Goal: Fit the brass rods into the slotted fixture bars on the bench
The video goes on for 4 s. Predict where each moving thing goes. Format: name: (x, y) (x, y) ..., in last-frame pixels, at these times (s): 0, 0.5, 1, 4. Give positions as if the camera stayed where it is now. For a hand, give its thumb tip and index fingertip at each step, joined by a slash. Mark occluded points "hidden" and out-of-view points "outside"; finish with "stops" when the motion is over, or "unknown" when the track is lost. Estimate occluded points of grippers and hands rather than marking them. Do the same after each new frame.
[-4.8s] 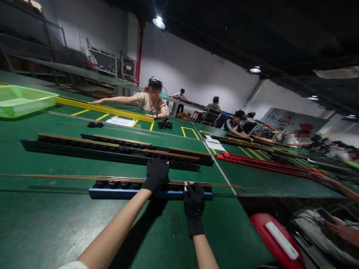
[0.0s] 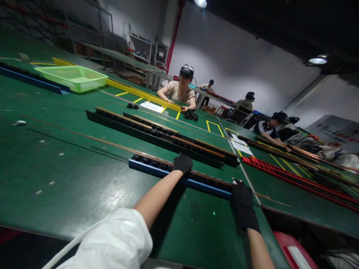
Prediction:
right hand: (236, 190)/(232, 181) (232, 186)/(231, 180) (226, 181)/(225, 175) (187, 175)/(199, 162)

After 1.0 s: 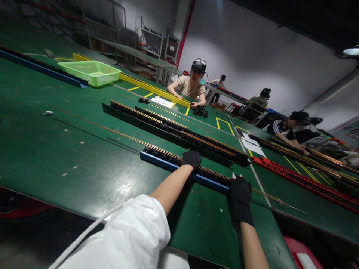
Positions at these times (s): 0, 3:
right hand: (236, 180)/(235, 174) (196, 171)/(208, 158)

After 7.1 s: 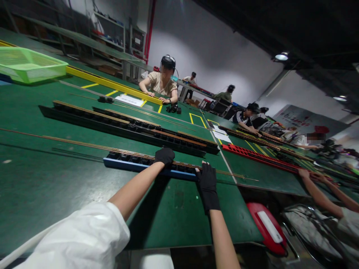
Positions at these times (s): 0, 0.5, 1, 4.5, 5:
right hand: (198, 169)/(203, 162) (203, 167)/(208, 160) (206, 169)/(209, 163) (173, 169)/(183, 154) (174, 177)/(180, 155)

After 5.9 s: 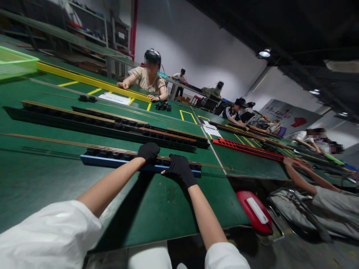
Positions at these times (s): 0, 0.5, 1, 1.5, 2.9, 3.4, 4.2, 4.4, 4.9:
bundle of thin brass rods: (134, 153) (135, 152) (140, 156) stops
left hand: (157, 152)/(156, 153) (168, 151)/(165, 150) (168, 156)/(161, 154) (160, 156)/(154, 156) (131, 150)/(127, 151) (108, 145)/(104, 149) (114, 147)/(113, 146) (112, 148)/(112, 145) (126, 152)/(127, 146)

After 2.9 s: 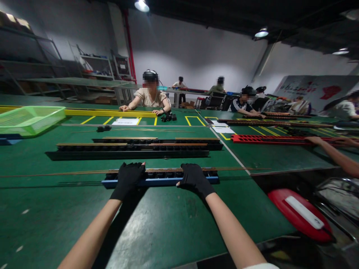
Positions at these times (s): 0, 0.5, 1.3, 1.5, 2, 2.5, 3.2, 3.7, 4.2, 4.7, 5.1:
left hand: (144, 169)/(142, 170) (123, 168)/(122, 172) (129, 168)/(129, 167) (128, 169)/(128, 166) (140, 171)/(141, 165) (147, 169)/(147, 162) (159, 174)/(162, 167) (160, 174)/(162, 171) (171, 174)/(171, 170) (181, 173)/(177, 163) (185, 172)/(179, 164)
right hand: (177, 186)/(181, 168) (177, 187)/(181, 168) (177, 186)/(181, 168) (177, 187)/(181, 169) (177, 186)/(181, 167) (177, 187)/(181, 168) (176, 186)/(181, 169) (176, 186)/(181, 169) (178, 184)/(182, 170) (181, 178)/(182, 170) (182, 176)/(181, 171)

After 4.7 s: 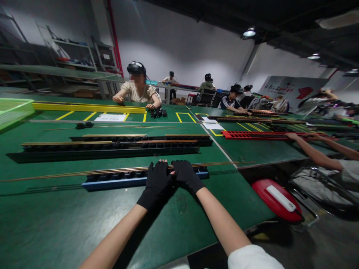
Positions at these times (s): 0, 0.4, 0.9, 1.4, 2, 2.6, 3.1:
left hand: (172, 170)/(167, 160) (175, 169)/(169, 161) (181, 170)/(174, 162) (175, 168)/(168, 159) (170, 171)/(170, 162) (166, 169)/(163, 160) (160, 171)/(158, 160)
right hand: (171, 174)/(172, 167) (172, 173)/(172, 168) (175, 170)/(174, 169) (172, 171)/(173, 168) (171, 173)/(171, 168) (169, 179)/(172, 168) (167, 182)/(171, 166)

